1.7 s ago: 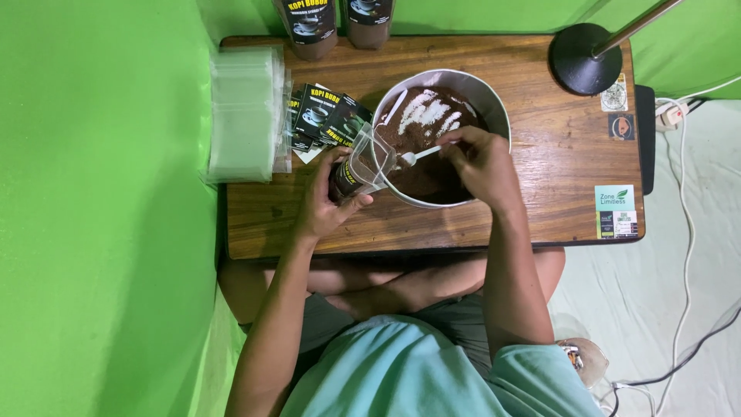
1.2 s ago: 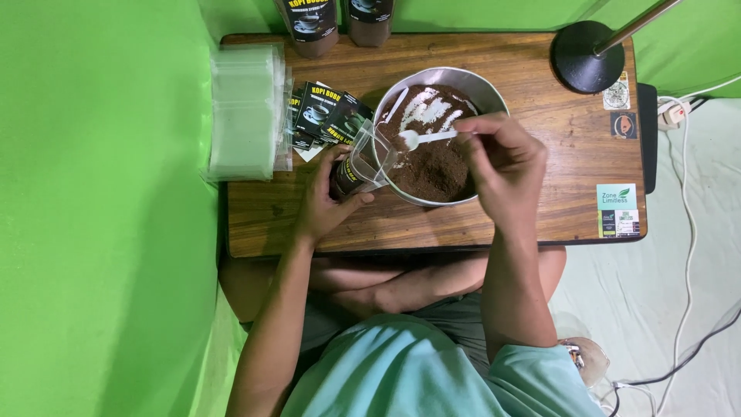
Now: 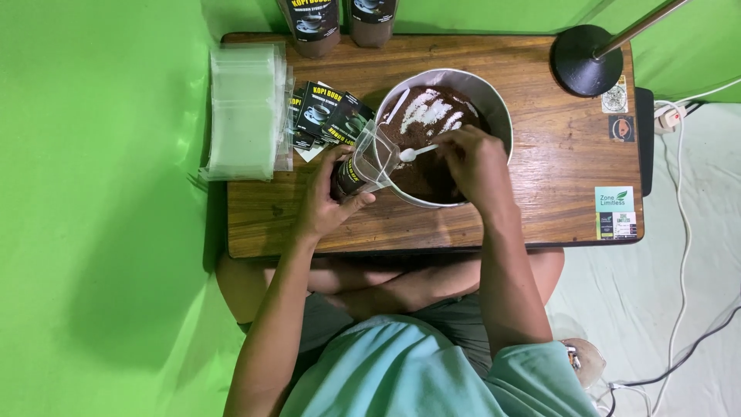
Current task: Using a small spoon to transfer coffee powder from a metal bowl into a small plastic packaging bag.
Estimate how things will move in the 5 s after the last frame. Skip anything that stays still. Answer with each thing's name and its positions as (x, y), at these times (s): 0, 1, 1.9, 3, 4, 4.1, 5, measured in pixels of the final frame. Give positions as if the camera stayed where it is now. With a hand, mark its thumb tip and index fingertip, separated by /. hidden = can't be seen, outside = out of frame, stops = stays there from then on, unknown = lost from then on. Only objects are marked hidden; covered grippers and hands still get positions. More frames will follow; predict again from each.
clear coffee pouch with black label: (364, 164) (362, 165) (364, 165) (365, 164) (348, 181) (345, 179) (343, 177)
small white plastic spoon: (419, 152) (413, 150) (427, 133) (412, 150) (347, 183) (349, 188) (345, 175)
left hand: (382, 197)/(360, 152) (382, 199)/(358, 153) (383, 197)/(360, 152) (382, 198)/(360, 152) (377, 197)/(357, 157) (375, 195)/(358, 161) (357, 187)/(346, 150)
right hand: (443, 150)/(436, 145) (452, 145)/(442, 143) (461, 134)/(451, 131) (453, 149)/(441, 144) (377, 142)/(367, 169) (371, 162)/(360, 177) (359, 134)/(355, 149)

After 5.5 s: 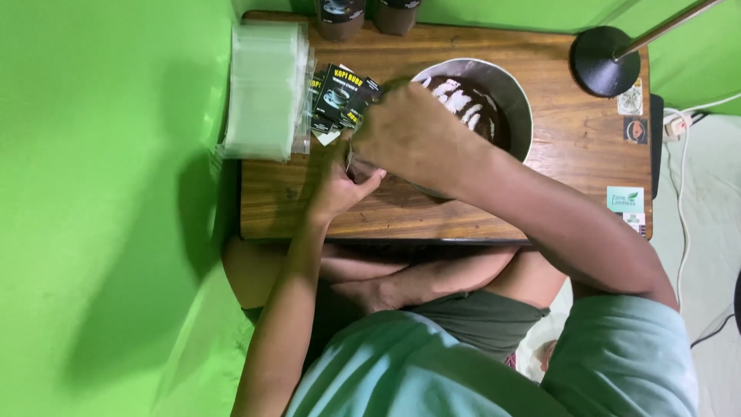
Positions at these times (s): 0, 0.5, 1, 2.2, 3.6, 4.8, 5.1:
clear coffee pouch with black label: (360, 166) (363, 164) (363, 158) (358, 160) (365, 150) (362, 149) (369, 142)
small white plastic spoon: (370, 160) (369, 157) (368, 154) hidden (379, 150) (459, 123) (479, 116)
left hand: (383, 172)/(369, 141) (382, 176)/(370, 140) (386, 182)/(369, 137) (386, 181)/(363, 132) (385, 179)/(355, 127) (376, 177)/(355, 124) (393, 170)/(362, 130)
right hand: (394, 137)/(392, 149) (405, 139)/(394, 147) (390, 112)/(363, 130) (393, 132)/(392, 141) (401, 116)/(389, 121) (399, 125)/(385, 122) (527, 106)/(504, 107)

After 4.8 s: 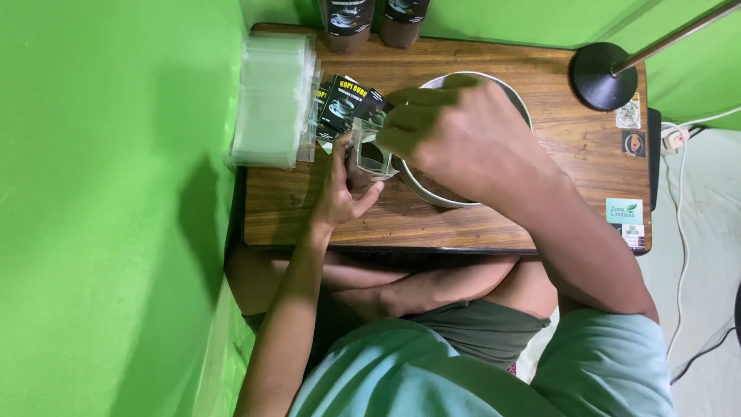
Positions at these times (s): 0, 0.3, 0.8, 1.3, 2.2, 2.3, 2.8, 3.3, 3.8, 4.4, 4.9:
small white plastic spoon: (464, 131) (483, 125) (464, 186) (495, 145) (436, 155) (445, 168) (494, 187) (510, 177) (512, 163) (510, 121) (474, 186)
left hand: (383, 184)/(363, 133) (399, 178)/(369, 139) (395, 172)/(357, 131) stops
right hand: (409, 131)/(396, 128) (529, 116)/(507, 115) (484, 179)/(478, 173) (515, 155)/(512, 152) (456, 146)/(453, 145) (467, 158)/(458, 158) (504, 170)/(495, 172) (520, 156)/(514, 159) (524, 140)/(524, 145) (531, 123)/(543, 126) (501, 177)/(501, 184)

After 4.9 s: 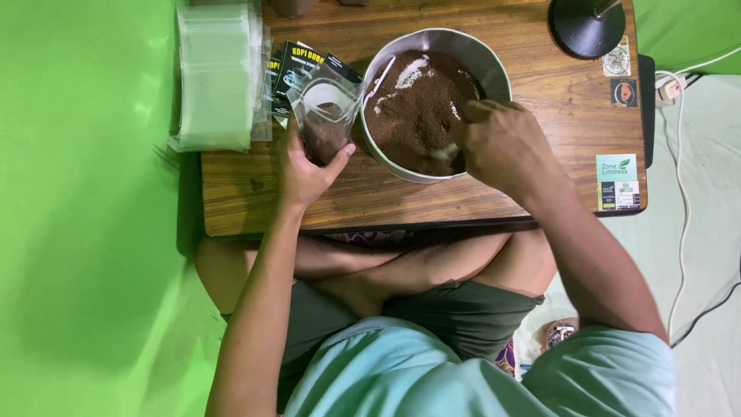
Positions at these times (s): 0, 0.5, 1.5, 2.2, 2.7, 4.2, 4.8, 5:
clear coffee pouch with black label: (325, 116) (333, 97) stops
small white plastic spoon: (445, 152) (424, 155) (421, 120) (419, 111) (435, 143) (453, 167) (470, 158) (438, 182)
small white plastic spoon: (381, 78) (381, 78) (381, 78) (381, 78) (393, 75) (408, 155) (419, 152) (419, 168)
left hand: (357, 146)/(322, 108) (355, 147)/(276, 98) (395, 181)/(390, 169) (399, 184)/(390, 165) (405, 93)/(405, 84) (407, 155)/(415, 157) (418, 151)/(426, 146) (421, 170)/(424, 166)
right hand: (471, 139)/(474, 147) (450, 154)/(449, 154) (434, 119)/(438, 113) (443, 115)/(443, 109) (458, 140)/(456, 139) (478, 159)/(474, 158) (496, 146)/(490, 145) (456, 167)/(455, 170)

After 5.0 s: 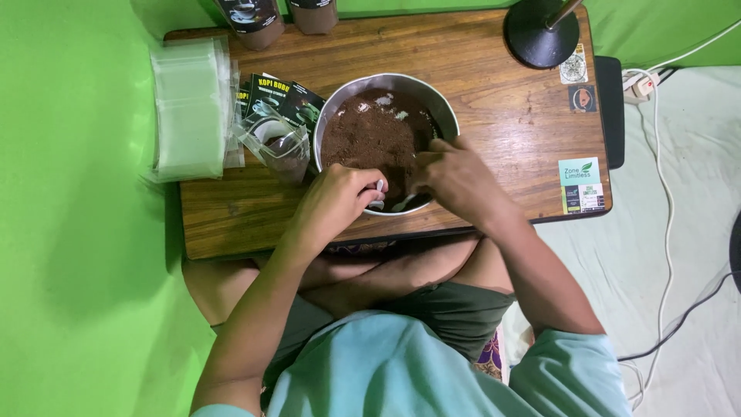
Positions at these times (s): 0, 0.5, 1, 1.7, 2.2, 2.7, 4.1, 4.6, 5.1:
small white plastic spoon: (405, 202) (438, 186) (411, 172) (377, 199) (404, 196) (379, 181) (397, 121) (396, 120) (399, 141)
small white plastic spoon: (379, 193) (394, 194) (373, 171) (359, 181) hidden hidden hidden (357, 165) (359, 162)
left hand: (381, 196)/(383, 192) (395, 196)/(400, 190) (372, 177)/(378, 173) (354, 188)/(353, 192) (354, 177)/(356, 178) (355, 162)/(360, 160) (354, 154)/(360, 144) (360, 175)/(362, 171) (357, 175)/(361, 172)
right hand: (421, 187)/(421, 189) (449, 169)/(457, 167) (437, 166)/(435, 161) (404, 200)/(398, 194) (426, 184)/(422, 187) (403, 181)/(402, 179) (411, 144)/(411, 145) (412, 102)/(412, 107) (381, 136)/(373, 142)

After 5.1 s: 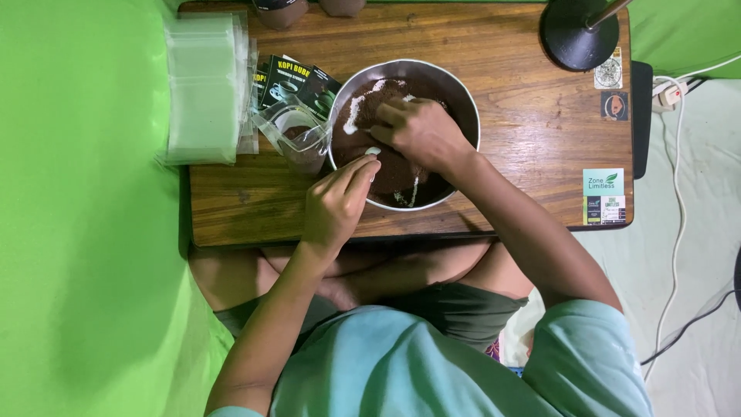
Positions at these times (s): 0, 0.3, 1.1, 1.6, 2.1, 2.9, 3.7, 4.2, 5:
clear coffee pouch with black label: (298, 134) (298, 134) (298, 134) (306, 88) (295, 101) (270, 115) (290, 123) (296, 123) (296, 123)
small white plastic spoon: (416, 134) (418, 148) (432, 100) (429, 102) (429, 103) (427, 100) (427, 101) (428, 109) (441, 118)
small white plastic spoon: (373, 153) (372, 153) (386, 125) (386, 125) (386, 125) (386, 125) (386, 125) (386, 125) (415, 131)
left hand: (372, 168)/(377, 164) (372, 169)/(376, 164) (397, 150)/(384, 78) (284, 72)/(266, 41) (269, 91)/(258, 66) (309, 140)/(242, 99) (336, 139)/(250, 93) (390, 184)/(405, 175) (408, 134)/(408, 122)
right hand: (400, 127)/(390, 134) (435, 128)/(427, 139) (457, 119)/(455, 108) (456, 111)/(449, 107) (451, 113)/(447, 104) (449, 114)/(448, 113) (449, 114)/(449, 114) (448, 118)/(447, 118) (459, 131)/(456, 127)

